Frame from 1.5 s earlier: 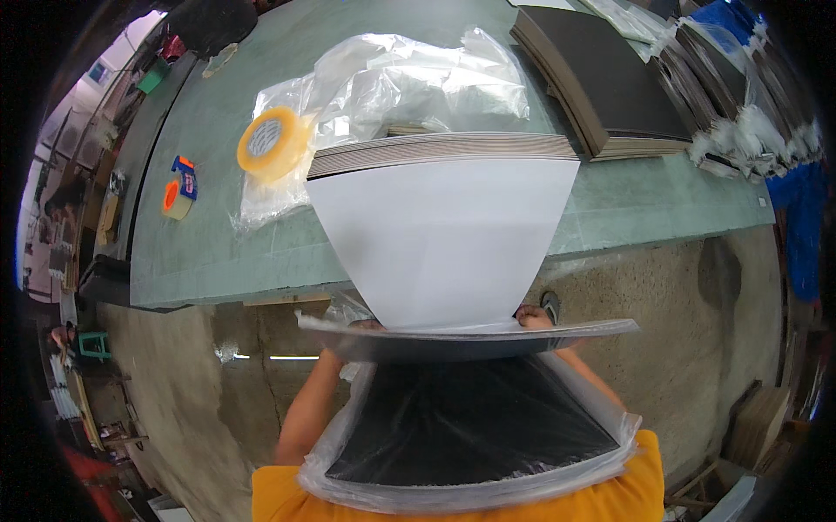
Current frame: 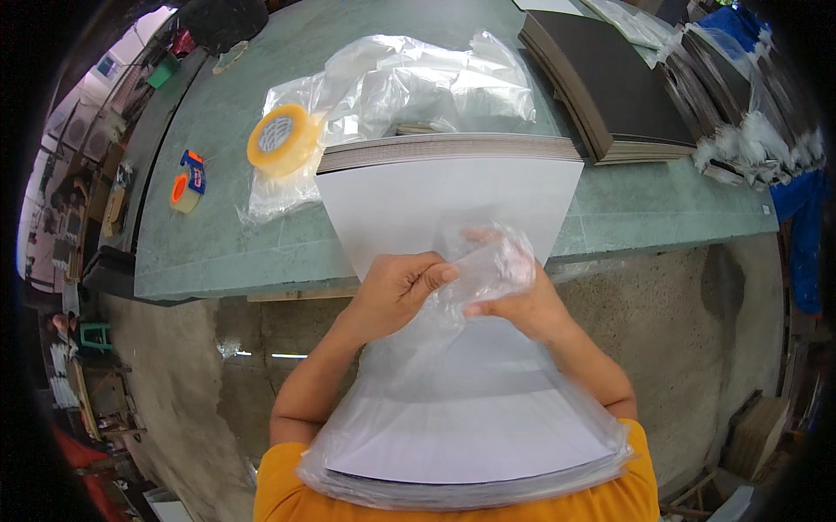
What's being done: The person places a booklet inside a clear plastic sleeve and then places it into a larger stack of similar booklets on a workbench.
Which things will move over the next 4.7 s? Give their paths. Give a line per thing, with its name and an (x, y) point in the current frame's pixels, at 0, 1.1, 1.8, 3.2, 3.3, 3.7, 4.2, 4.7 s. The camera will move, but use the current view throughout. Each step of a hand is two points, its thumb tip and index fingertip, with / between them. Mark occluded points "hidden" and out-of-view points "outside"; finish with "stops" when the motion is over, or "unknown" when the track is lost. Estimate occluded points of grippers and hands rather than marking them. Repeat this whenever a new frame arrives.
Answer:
black and white board: (451, 222) (451, 222) (451, 222) (464, 332) (464, 317) (456, 326) (467, 409) (461, 385)
clear plastic sleeve: (464, 287) (426, 267) (479, 326) (462, 319) (463, 317) (455, 328) (467, 413) (461, 389)
left hand: (441, 266)/(435, 276) (334, 246)/(322, 236) (429, 339)/(443, 326) (324, 337)/(336, 312) (361, 333)/(371, 320) (343, 322)/(356, 318) (412, 347)/(420, 337) (418, 95)/(418, 79)
right hand: (472, 299)/(476, 238) (516, 294)/(513, 293) (491, 340)/(468, 366) (587, 307)/(573, 278) (546, 309)/(541, 300) (577, 299)/(567, 308) (519, 330)/(516, 324) (505, 390)/(486, 364)

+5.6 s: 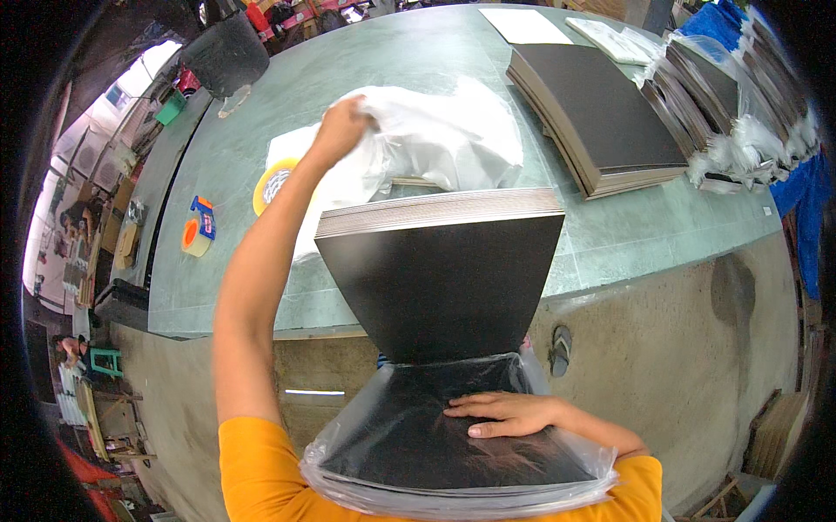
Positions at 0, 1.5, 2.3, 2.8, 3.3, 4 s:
black and white board: (457, 424) (457, 446) stops
clear plastic sleeve: (457, 428) (457, 450) stops
clear plastic sleeve: (398, 128) (432, 335) (426, 331) (440, 324) (439, 336) (469, 355)
left hand: (372, 114)/(362, 103) (434, 346)/(424, 326) (372, 329)/(370, 316) (243, 329)/(247, 322) (462, 344)/(457, 341) (475, 389)/(469, 377)
right hand: (475, 432)/(451, 410) (465, 344)/(469, 344) (478, 329)/(470, 326) (569, 308)/(555, 301) (490, 333)/(484, 343) (494, 368)/(495, 326)

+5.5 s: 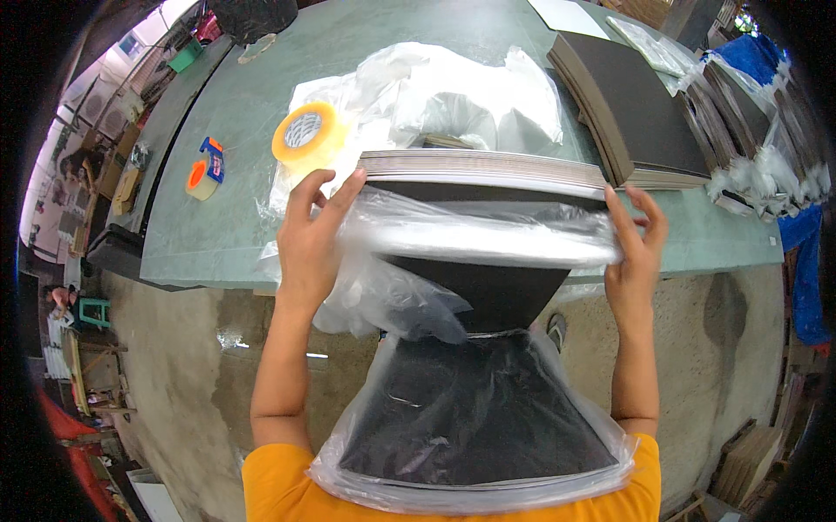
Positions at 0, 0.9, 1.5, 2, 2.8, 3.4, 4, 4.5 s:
black and white board: (473, 254) (476, 351) (473, 419) stops
clear plastic sleeve: (477, 232) (476, 351) (473, 422) stops
clear plastic sleeve: (385, 300) (360, 359) (334, 313) (438, 315) (468, 319) (467, 285) (480, 298) (485, 314)
left hand: (328, 225)/(356, 180) (387, 326)/(384, 318) (455, 337)/(445, 336) (394, 211)/(402, 240) (462, 293)/(470, 279) (456, 275)/(450, 291) (452, 285)/(443, 290) (493, 288)/(478, 288)
right hand: (626, 249)/(611, 193) (541, 330)/(541, 324) (488, 369)/(484, 351) (502, 351)/(488, 335) (527, 325)/(539, 285) (531, 340)/(535, 300) (531, 310)/(536, 307) (533, 290)/(533, 300)

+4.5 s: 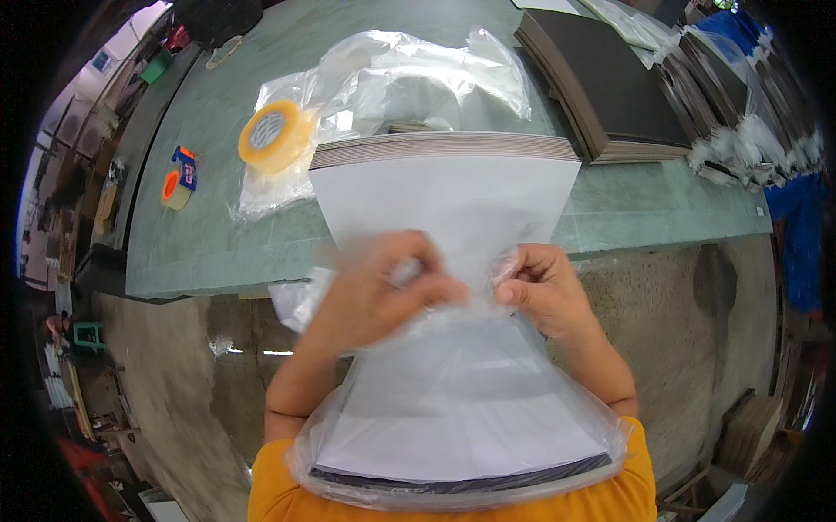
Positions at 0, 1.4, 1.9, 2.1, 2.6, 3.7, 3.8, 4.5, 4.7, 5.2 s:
black and white board: (444, 224) (444, 224) (444, 224) (444, 224) (431, 249) (455, 408) (459, 410) (457, 419) stops
clear plastic sleeve: (451, 307) (460, 341) (460, 291) (496, 291) (422, 233) (456, 408) (460, 413) (457, 422) stops
clear plastic sleeve: hidden hidden hidden (319, 323) (309, 304) (313, 337) (314, 329) (421, 313) (431, 306) (457, 307)
left hand: (455, 279)/(440, 280) (427, 396)/(412, 382) (377, 339)/(365, 337) (366, 351)/(353, 341) (282, 232)/(301, 178) (433, 383)/(436, 376) (432, 335)/(430, 328) (408, 276)/(401, 272) (410, 262)/(398, 254) (301, 309)/(309, 312)
right hand: (500, 277)/(502, 287) (507, 352)/(520, 340) (552, 302)/(546, 292) (594, 209)/(604, 193) (602, 227)/(589, 189) (484, 389)/(464, 364) (466, 354)/(467, 331) (481, 307)/(471, 269) (481, 288)/(486, 285) (605, 256)/(593, 257)

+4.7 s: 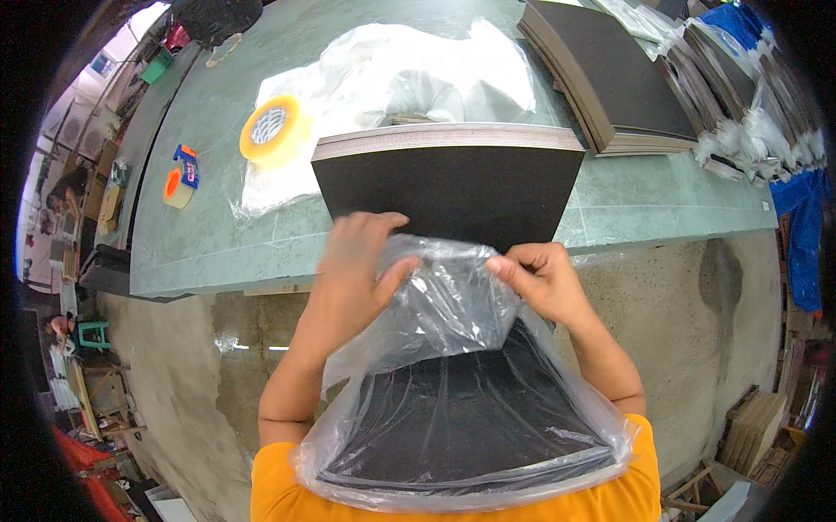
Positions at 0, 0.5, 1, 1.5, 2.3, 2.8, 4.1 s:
black and white board: (448, 213) (448, 213) (448, 213) (448, 213) (448, 213) (448, 213) (468, 336)
clear plastic sleeve: (438, 300) (464, 301) (439, 340) (436, 314) (456, 311) (464, 304) (468, 329)
left hand: (417, 255)/(404, 246) (307, 304)/(315, 307) (454, 327)/(438, 325) (398, 292)/(394, 295) (448, 275)/(460, 280) (385, 341)/(375, 334) (357, 315)/(369, 311)
right hand: (488, 282)/(494, 279) (613, 250)/(602, 251) (488, 336)/(483, 333) (523, 292)/(511, 274) (464, 389)/(453, 388) (555, 344)/(562, 322) (523, 318)/(520, 315)

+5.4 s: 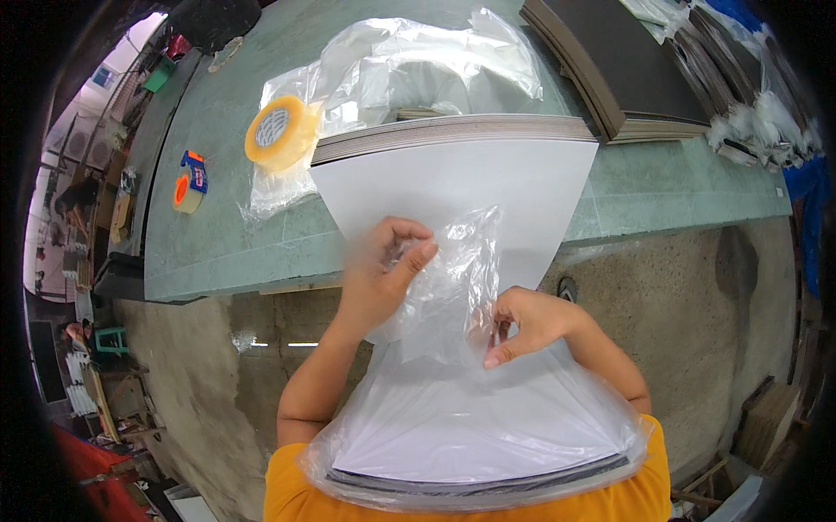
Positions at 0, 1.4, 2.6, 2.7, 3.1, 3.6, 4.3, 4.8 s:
black and white board: (457, 213) (457, 213) (457, 213) (457, 213) (457, 213) (451, 224) (459, 268) (477, 287)
clear plastic sleeve: (451, 287) (443, 269) (473, 297) (477, 283) (465, 285) (449, 219) (459, 256) (477, 282)
left hand: (435, 249)/(429, 240) (367, 247)/(361, 258) (399, 343)/(399, 327) (418, 347)/(421, 335) (360, 323)/(365, 312) (291, 221)/(301, 153) (300, 297)/(299, 277) (304, 302)/(311, 286)
right hand: (489, 362)/(478, 343) (545, 266)/(536, 277) (551, 309)/(550, 302) (559, 297)/(559, 293) (571, 334)/(572, 328) (609, 183)/(594, 135) (632, 227)/(629, 200) (633, 256)/(624, 234)

